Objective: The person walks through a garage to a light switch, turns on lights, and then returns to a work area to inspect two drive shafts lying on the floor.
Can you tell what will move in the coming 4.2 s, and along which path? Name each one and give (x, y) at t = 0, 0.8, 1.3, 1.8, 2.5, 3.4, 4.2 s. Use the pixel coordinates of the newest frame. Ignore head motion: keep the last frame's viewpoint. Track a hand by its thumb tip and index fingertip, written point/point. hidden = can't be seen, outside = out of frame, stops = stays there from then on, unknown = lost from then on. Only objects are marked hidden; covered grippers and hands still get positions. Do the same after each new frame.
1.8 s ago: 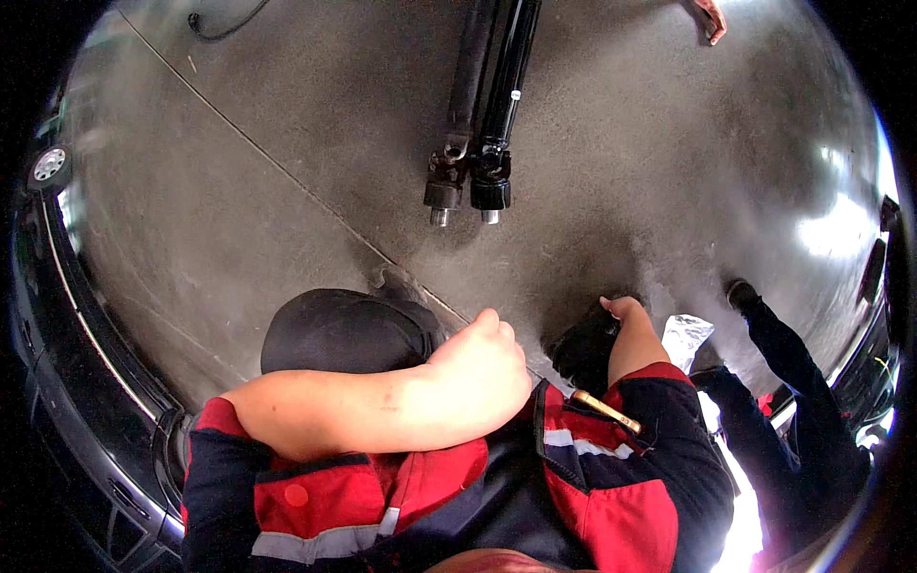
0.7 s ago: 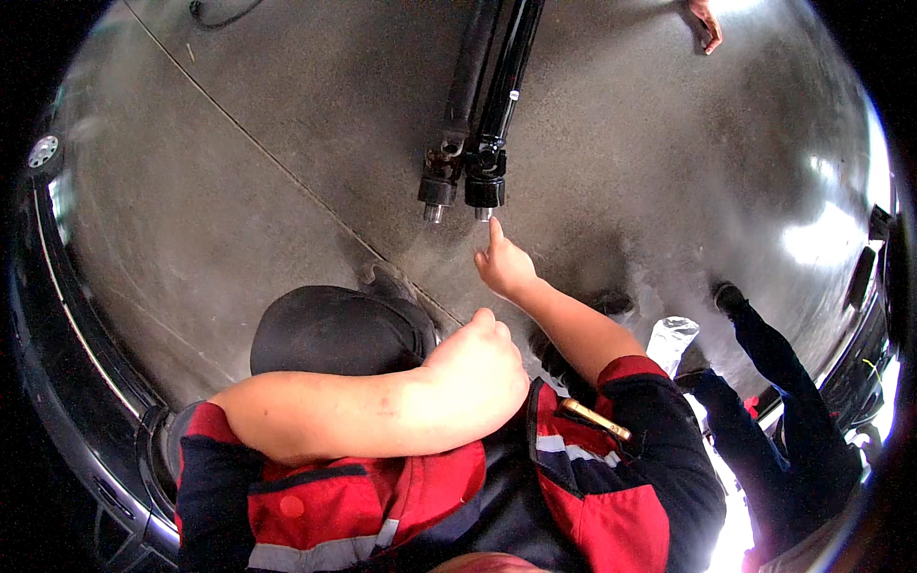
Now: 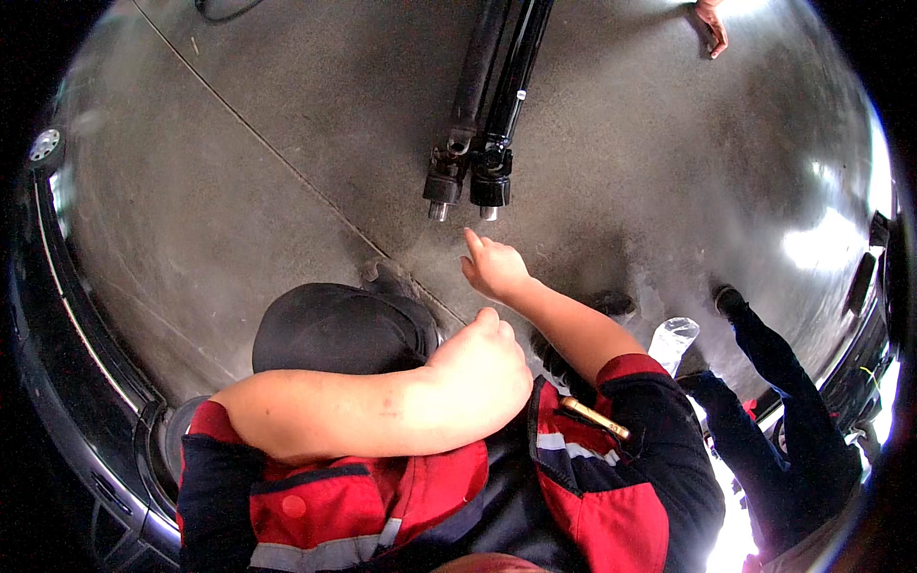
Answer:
rusty drive shaft slip yoke: (443, 186) (443, 186) (442, 188) (442, 187) (431, 196) (419, 207) (412, 207)
left hand: (497, 388)/(491, 376) (430, 321)/(421, 310) (434, 159)/(418, 165) (441, 160)/(434, 169) (438, 157)/(422, 169) (419, 197)/(428, 178) (404, 198)/(414, 180)
right hand: (467, 262)/(472, 231) (555, 263)/(567, 263) (557, 261)/(581, 257) (559, 257)/(581, 255) (562, 259)/(581, 259) (437, 215)/(468, 193) (439, 185)/(449, 183)

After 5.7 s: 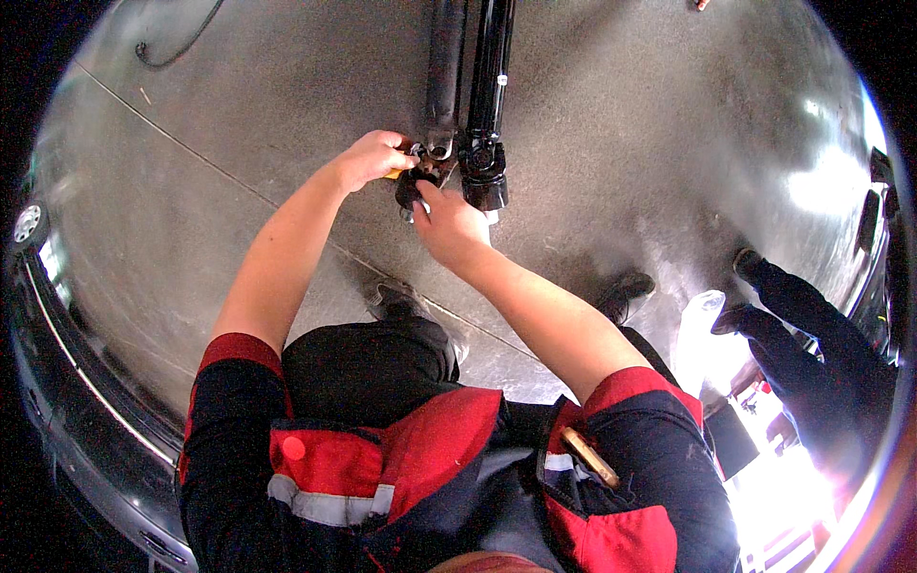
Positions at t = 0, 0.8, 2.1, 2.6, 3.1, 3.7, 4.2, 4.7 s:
left hand: (418, 160)/(419, 161) (419, 159)/(419, 161) (412, 159)/(401, 167) (416, 150)/(404, 162) (419, 150)/(410, 163) (421, 157)/(414, 165) (417, 153)/(406, 163) (415, 162)/(406, 171)
right hand: (419, 205)/(429, 191) (425, 211)/(439, 175) (418, 198)/(432, 171) (419, 190)/(432, 171) (424, 180)/(437, 164) (422, 196)/(437, 175) (429, 186)/(438, 176) (430, 177)/(441, 159)

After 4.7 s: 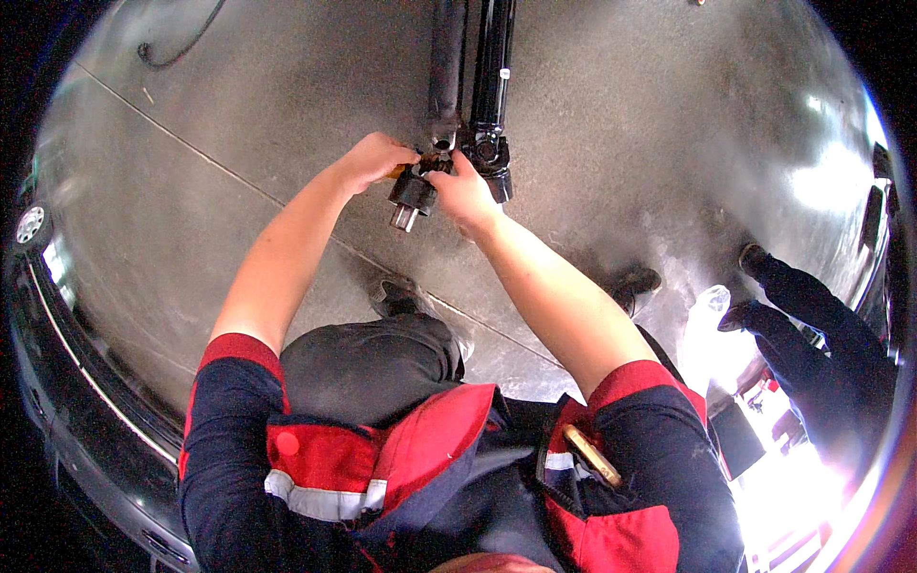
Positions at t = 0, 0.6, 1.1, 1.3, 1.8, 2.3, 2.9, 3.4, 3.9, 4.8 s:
rusty drive shaft slip yoke: (413, 192) (418, 181) (419, 180) (422, 180) (436, 179) (440, 180) (438, 182) (436, 183) (437, 182) (429, 197)
small yellow plastic bag: (396, 172) (403, 160) (406, 157) (404, 160) (405, 170) (406, 175) (408, 176) (406, 174) (406, 174) (355, 215)
small metal bearing cap: hidden hidden hidden hidden (469, 234) (485, 244) (495, 241) (514, 238) (519, 240) hidden
left hand: (417, 157)/(409, 166) (418, 146)/(410, 155) (425, 143)/(418, 152) (421, 144)/(414, 154) (426, 146)/(423, 156) (425, 151)/(423, 161) (426, 155)/(424, 163) (427, 153)/(424, 162) (428, 152)/(421, 165) (384, 205)/(355, 210)
right hand: (433, 172)/(444, 154) (433, 164)/(435, 142) (432, 166)/(447, 138) (436, 172)/(455, 145) (462, 243)/(468, 224) (478, 250)/(484, 239) (487, 248)/(493, 241) (509, 242)/(513, 241) (517, 239)/(518, 242) (646, 262)/(651, 286)

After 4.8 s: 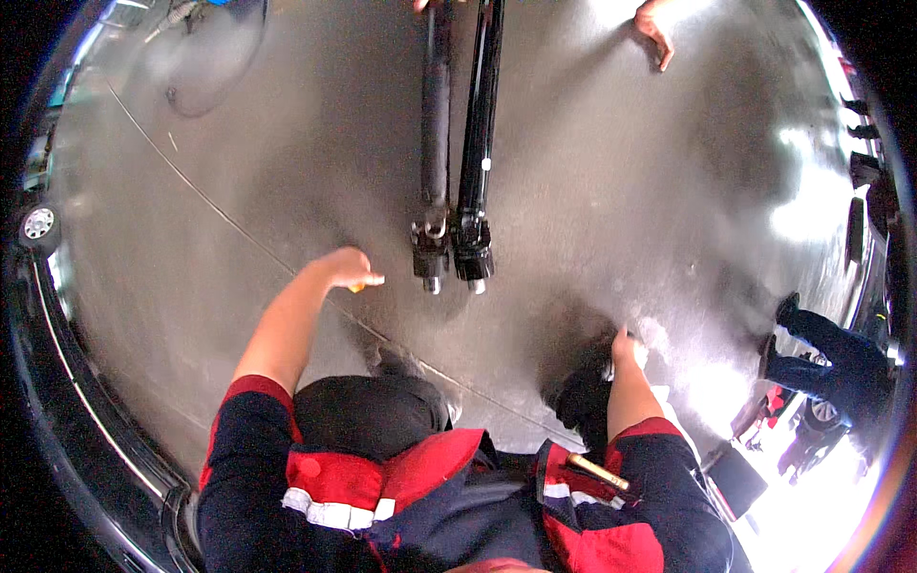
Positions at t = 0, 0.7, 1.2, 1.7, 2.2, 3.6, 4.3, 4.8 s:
small yellow plastic bag: (357, 286) (321, 246) (296, 216) (318, 190) (337, 171) (556, 199) (532, 178) (564, 222)
left hand: (383, 279)/(357, 282) (318, 224)/(319, 221) (293, 223)/(297, 216) (315, 190)/(318, 196) (326, 142)/(350, 161) (540, 179)/(543, 168) (534, 140)/(532, 151) (558, 202)/(558, 175)
right hand: (624, 325)/(632, 346) (674, 228)/(680, 223) (687, 240)/(686, 239) (704, 251)/(706, 258) (691, 251)/(696, 242) (606, 230)/(603, 225) (584, 215)/(565, 210) (583, 224)/(566, 180)

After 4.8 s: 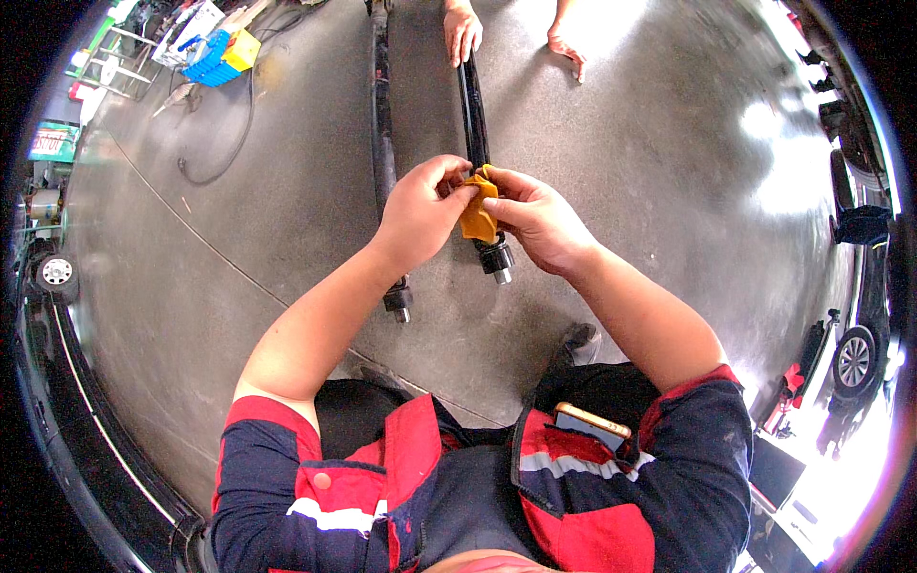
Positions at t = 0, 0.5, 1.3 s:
small yellow plastic bag: (480, 206) (486, 235) (484, 230)
left hand: (470, 191)/(470, 172) (472, 210)/(486, 187) (473, 204)/(470, 202)
right hand: (489, 201)/(480, 175) (490, 215)/(474, 207) (484, 208)/(479, 203)

